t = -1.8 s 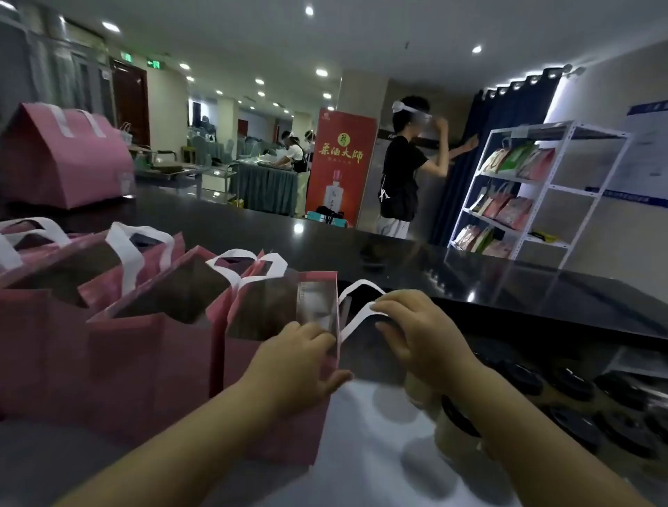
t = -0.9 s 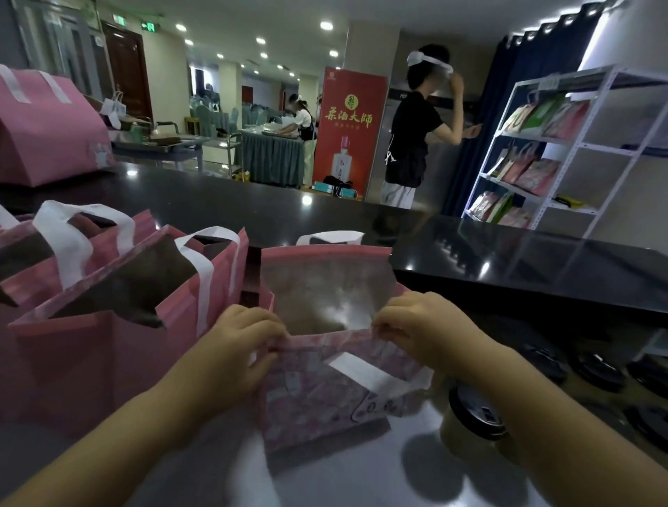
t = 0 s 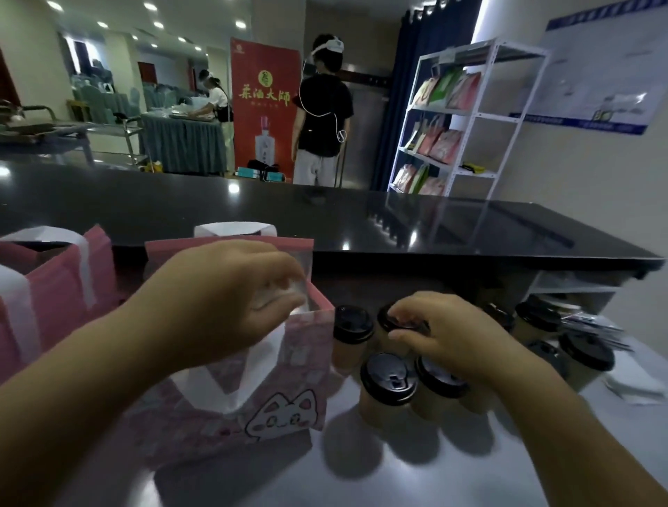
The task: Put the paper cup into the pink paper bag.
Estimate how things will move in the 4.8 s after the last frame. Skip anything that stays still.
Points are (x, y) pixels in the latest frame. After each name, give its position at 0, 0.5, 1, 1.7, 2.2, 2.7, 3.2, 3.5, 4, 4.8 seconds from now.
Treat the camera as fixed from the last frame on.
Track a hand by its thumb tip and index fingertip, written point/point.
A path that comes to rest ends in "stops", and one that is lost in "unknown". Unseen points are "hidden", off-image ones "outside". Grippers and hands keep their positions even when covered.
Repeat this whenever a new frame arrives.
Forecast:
paper cup with black lid: (386, 390) (380, 387) (396, 285) (239, 293) (210, 348) (202, 373) (199, 364) (206, 349) stops
paper cup with black lid: (351, 338) (351, 338) (351, 338) (351, 338) (351, 338) (351, 338) (351, 338) (351, 338) (351, 338) (365, 237)
left hand: (308, 299)/(306, 286) (376, 321)/(364, 308) (311, 278)/(297, 273) (170, 313)/(181, 268) (182, 362)/(165, 261) (163, 331)/(161, 258) (164, 310)/(169, 254) (182, 281)/(200, 262) (316, 267)/(311, 266) (225, 302)/(229, 291)
right hand: (387, 331)/(385, 312) (384, 403)/(371, 351) (395, 305)/(378, 236) (252, 314)/(198, 261) (221, 356)/(175, 315) (222, 371)/(162, 338) (223, 356)/(176, 332) (263, 275)/(242, 254) (362, 319)/(354, 293) (354, 235)/(351, 186)

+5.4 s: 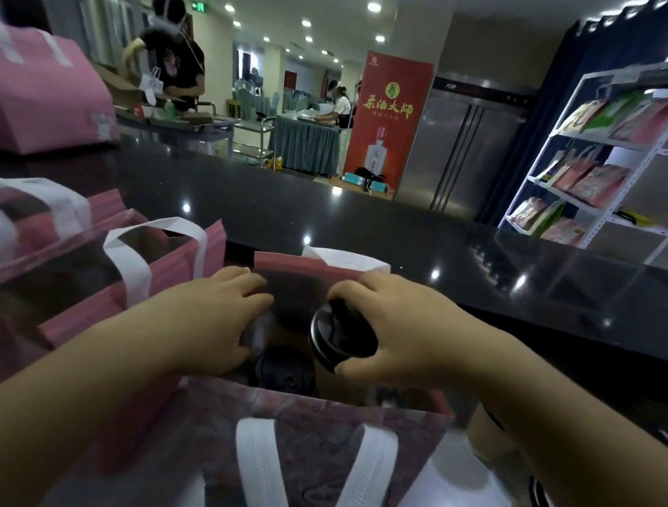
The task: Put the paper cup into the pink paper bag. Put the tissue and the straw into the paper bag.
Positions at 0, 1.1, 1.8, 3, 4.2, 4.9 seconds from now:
paper cup with black lid: (342, 338) (332, 405) (348, 394) hidden hidden hidden
left hand: (259, 345)/(285, 286) (265, 425)/(286, 283) (315, 338)/(321, 286) outside outside outside
right hand: (332, 367)/(323, 295) (345, 420)/(324, 369) (408, 350)/(380, 305) outside outside outside

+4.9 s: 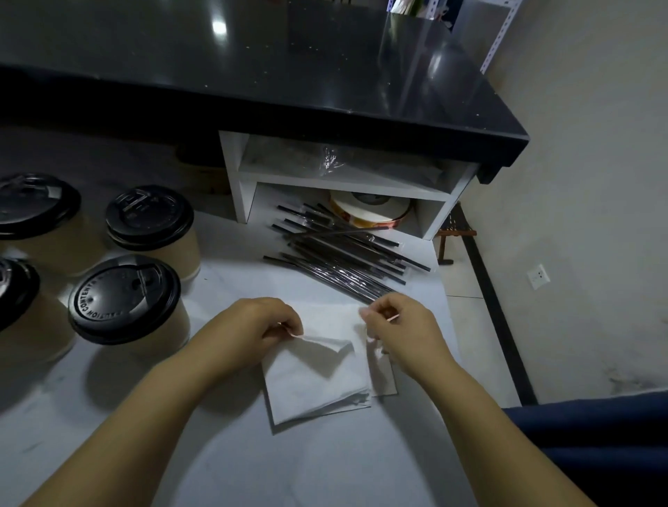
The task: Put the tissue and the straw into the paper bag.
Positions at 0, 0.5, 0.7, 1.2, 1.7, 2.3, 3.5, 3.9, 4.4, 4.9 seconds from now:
white tissue: (316, 371) (325, 365) (328, 361) (321, 350) (320, 352) (295, 310) hidden hidden hidden outside
black wrapped straws: (339, 280) (339, 280) (339, 280) (339, 280) (339, 275) (340, 243) outside outside outside outside
left hand: (286, 331)/(298, 330) (304, 330)/(311, 324) (310, 329)/(311, 324) (302, 316)/(312, 293) (299, 316)/(304, 301) (261, 296)/(266, 291) unknown
right hand: (360, 306)/(368, 316) (361, 321)/(368, 318) (365, 318)/(362, 318) (365, 293)/(368, 289) (372, 290)/(372, 288) (379, 257)/(373, 245) unknown

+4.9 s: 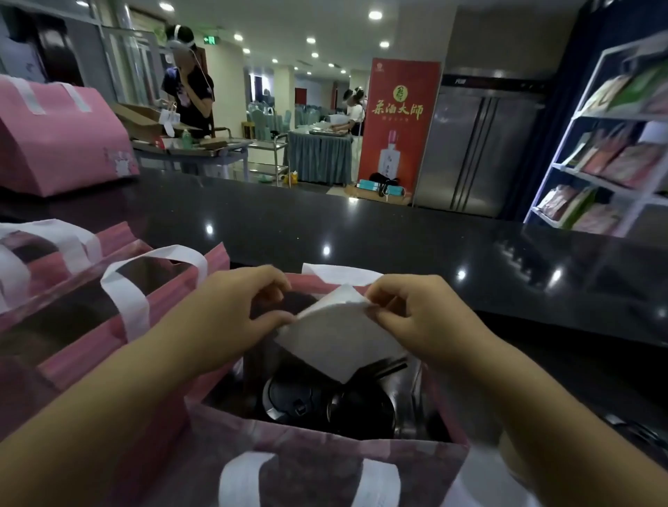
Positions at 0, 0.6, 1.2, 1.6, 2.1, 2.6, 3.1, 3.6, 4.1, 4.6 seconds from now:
pink cat-print bag: (329, 418) (329, 418) (335, 415) (341, 422) (339, 425) (342, 426) (343, 433) (344, 435) (343, 441) (343, 440)
white tissue: (336, 335) (289, 373) (289, 373) (289, 373) hidden hidden hidden hidden hidden hidden
left hand: (292, 320)/(291, 298) (260, 368)/(260, 317) (235, 468)/(270, 350) (267, 393)/(289, 370) (267, 394)/(290, 364) (269, 379)/(281, 280) (276, 369)/(280, 347) (264, 383)/(275, 369) (233, 403)/(277, 374) (288, 375)/(305, 357)
right hand: (367, 306)/(359, 308) (357, 350)/(371, 325) (387, 441)/(398, 408) (391, 427)/(386, 409) (391, 420)/(395, 389) (409, 396)/(424, 312) (419, 385)/(413, 362) (414, 398)/(399, 378) (409, 429)/(396, 395) (385, 396)/(384, 363)

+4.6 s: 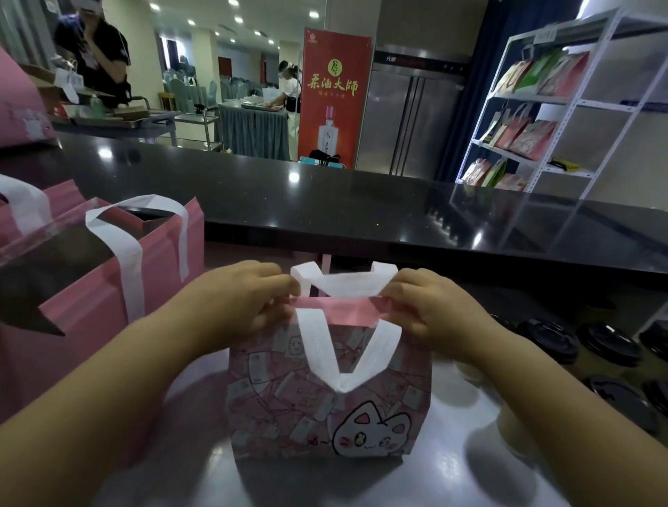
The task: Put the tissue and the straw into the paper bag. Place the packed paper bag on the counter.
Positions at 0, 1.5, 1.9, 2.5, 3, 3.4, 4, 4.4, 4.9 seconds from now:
pink cat-print bag: (330, 374) (330, 378) (345, 379) (341, 248) (283, 100) (165, 34) (93, 88) (95, 125) (72, 129)
left hand: (292, 304)/(303, 289) (293, 319)/(289, 308) (269, 323)/(283, 312) (207, 136)/(231, 110) outside (78, 20)/outside (29, 106)/(43, 77) (7, 129)/(5, 107) outside
right hand: (377, 312)/(370, 289) (392, 318)/(388, 316) (409, 314)/(404, 311) (425, 132)/(418, 122) outside outside outside/(58, 18) (58, 106)/(58, 81) (38, 101)/(41, 78)

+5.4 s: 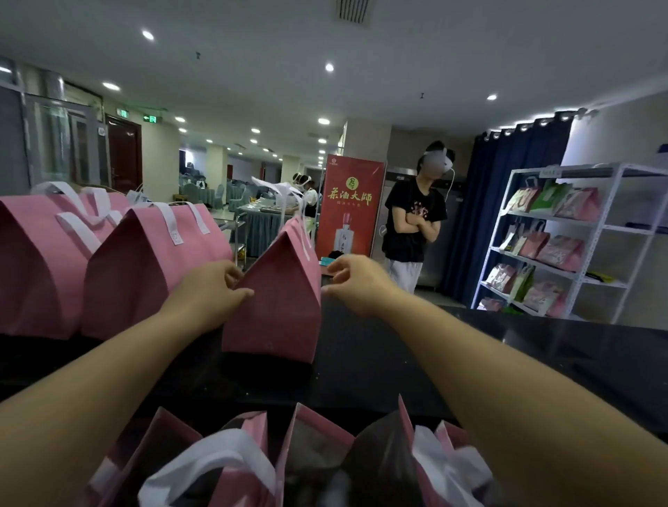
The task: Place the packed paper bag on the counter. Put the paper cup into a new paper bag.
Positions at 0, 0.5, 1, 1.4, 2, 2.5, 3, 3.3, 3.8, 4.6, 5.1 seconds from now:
pink cat-print bag: (277, 296) (268, 275) stops
second pink cat-print bag: (344, 460) (344, 460) (344, 460) outside outside outside outside outside outside stops
left hand: (253, 288)/(244, 274) (593, 445)/(525, 392) outside outside outside outside outside outside outside outside outside
right hand: (320, 288)/(326, 269) (548, 384)/(538, 370) outside outside outside outside outside outside outside outside outside

